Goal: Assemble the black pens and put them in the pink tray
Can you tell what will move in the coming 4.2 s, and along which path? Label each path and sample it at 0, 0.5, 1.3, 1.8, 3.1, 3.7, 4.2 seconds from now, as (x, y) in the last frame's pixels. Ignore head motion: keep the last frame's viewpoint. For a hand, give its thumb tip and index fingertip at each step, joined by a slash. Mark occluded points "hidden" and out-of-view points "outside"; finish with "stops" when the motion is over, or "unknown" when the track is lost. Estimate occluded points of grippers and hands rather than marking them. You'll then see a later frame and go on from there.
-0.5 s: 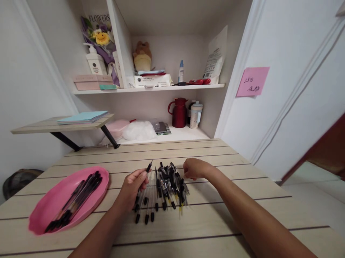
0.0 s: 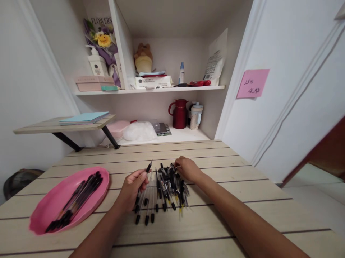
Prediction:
small metal pen tip: hidden (176, 161) (160, 166) (159, 169) (158, 176) stops
left hand: (147, 174)/(150, 171) (150, 176)/(152, 174) (152, 178)/(154, 174) stops
right hand: (180, 169)/(176, 168) (179, 165)/(176, 165) (161, 166)/(160, 164) (160, 170)/(158, 168) (160, 176)/(164, 178) (160, 175)/(163, 178) (161, 174)/(159, 175)

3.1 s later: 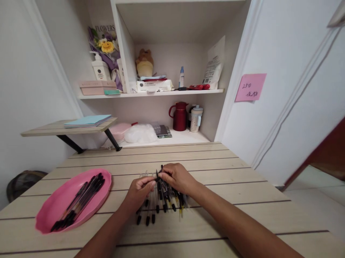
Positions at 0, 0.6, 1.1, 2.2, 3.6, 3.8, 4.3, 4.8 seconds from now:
clear pen with black grip: (149, 183) (149, 181) (148, 181) (146, 180) (144, 182) (148, 184) (154, 188) (154, 186)
small metal pen tip: (160, 178) (160, 176) (159, 176) (158, 167) (144, 161) (151, 162) hidden hidden
clear and black pen cap: hidden hidden hidden hidden hidden (183, 166) (167, 161) (161, 170)
left hand: (155, 182)/(158, 179) (154, 183)/(157, 178) (153, 182)/(156, 178) (151, 180)/(153, 174) (146, 177)/(146, 171) (150, 179)/(153, 174) (157, 184)/(160, 183) (156, 184)/(158, 182)
right hand: (161, 177)/(165, 179) (161, 176)/(164, 180) (162, 176)/(161, 177) (180, 162)/(178, 164) (187, 181)/(183, 173) (183, 167)/(181, 166) (171, 160)/(171, 156) (162, 171)/(162, 167)

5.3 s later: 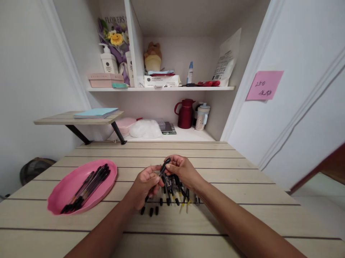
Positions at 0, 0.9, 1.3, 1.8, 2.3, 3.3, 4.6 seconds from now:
clear pen with black grip: (157, 179) (90, 179) (92, 180) hidden hidden hidden hidden
clear and black pen cap: (164, 166) (99, 165) (100, 169) hidden hidden hidden hidden
black ink refill with yellow end: hidden (186, 191) (186, 191) (186, 191) (186, 191) (187, 188) (191, 162)
left hand: (161, 177)/(161, 169) (94, 175)/(94, 177) (90, 174)/(91, 172) (139, 169)/(141, 164) (137, 175)/(137, 175) (138, 179)/(135, 183) (137, 174)/(137, 178)
right hand: (165, 166)/(164, 163) (174, 158)/(173, 160) (177, 156)/(177, 158) (193, 174)/(195, 177) (189, 170)/(188, 172) (195, 177)/(192, 178) (194, 152)/(195, 152)

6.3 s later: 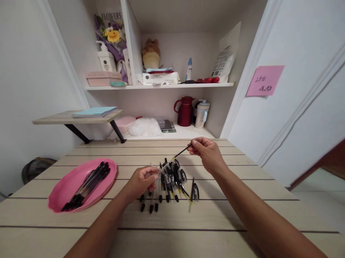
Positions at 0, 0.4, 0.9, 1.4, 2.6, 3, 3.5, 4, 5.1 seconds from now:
clear pen barrel with black end: (156, 176) (156, 175) (156, 175) (159, 174) (151, 168) stops
black ink refill with yellow end: (182, 152) (181, 152) (180, 154) (167, 165) (151, 158) stops
left hand: (159, 177)/(161, 173) (158, 176)/(159, 172) (159, 177)/(160, 173) (159, 177)/(160, 173) (151, 169)/(152, 164) stops
right hand: (193, 141)/(193, 142) (193, 141)/(193, 142) (192, 143)/(191, 144) (177, 156)/(174, 157) (184, 174)/(180, 172) (176, 175)/(180, 176) (181, 170)/(177, 169) (180, 173)/(174, 167) (188, 166)/(188, 163)

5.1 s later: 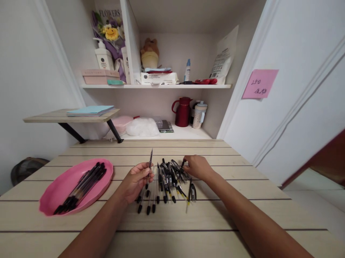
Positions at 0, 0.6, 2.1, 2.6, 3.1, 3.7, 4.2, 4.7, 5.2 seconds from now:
clear pen barrel with black end: (149, 170) (150, 170) (150, 170) (151, 170) (152, 170) (153, 172) (159, 177) stops
black ink refill with yellow end: (151, 159) (151, 160) (151, 159) (153, 160) (153, 161) (155, 162) (163, 170) stops
black rubber pen grip: (184, 161) (186, 166) (192, 155) (189, 147) (188, 153) (186, 153) (174, 156) (171, 158) (171, 159)
left hand: (150, 171)/(151, 166) (151, 172)/(152, 166) (151, 171)/(152, 167) (152, 173)/(154, 167) (153, 173)/(154, 168) (154, 173)/(155, 169) (161, 179)/(162, 176) stops
right hand: (186, 167)/(185, 163) (190, 171)/(185, 170) (191, 161)/(190, 158) (185, 150)/(187, 152) (183, 155)/(185, 159) (183, 155)/(184, 156) (176, 154)/(173, 153) (170, 160)/(168, 160) (170, 162)/(168, 161)

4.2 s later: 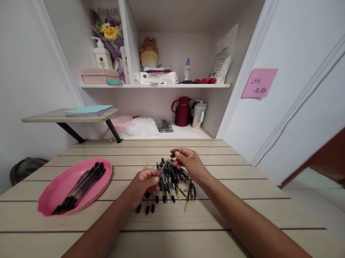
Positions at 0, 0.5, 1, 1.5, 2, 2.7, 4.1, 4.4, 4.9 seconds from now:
black rubber pen grip: (173, 156) (170, 158) (170, 159) (165, 167) (161, 164) (160, 163) (162, 171) (164, 171) (165, 165)
left hand: (159, 178)/(161, 176) (159, 179)/(161, 176) (159, 178)/(162, 176) (160, 177)/(161, 175) (157, 173)/(160, 165) (156, 174)/(159, 167) (160, 177)/(164, 171) stops
right hand: (175, 153)/(172, 153) (169, 160)/(166, 160) (168, 162)/(167, 161) (164, 168)/(166, 171) (166, 167)/(166, 167) (188, 188)/(186, 187) (167, 162)/(167, 163) (166, 162)/(171, 165) (170, 157)/(169, 161)

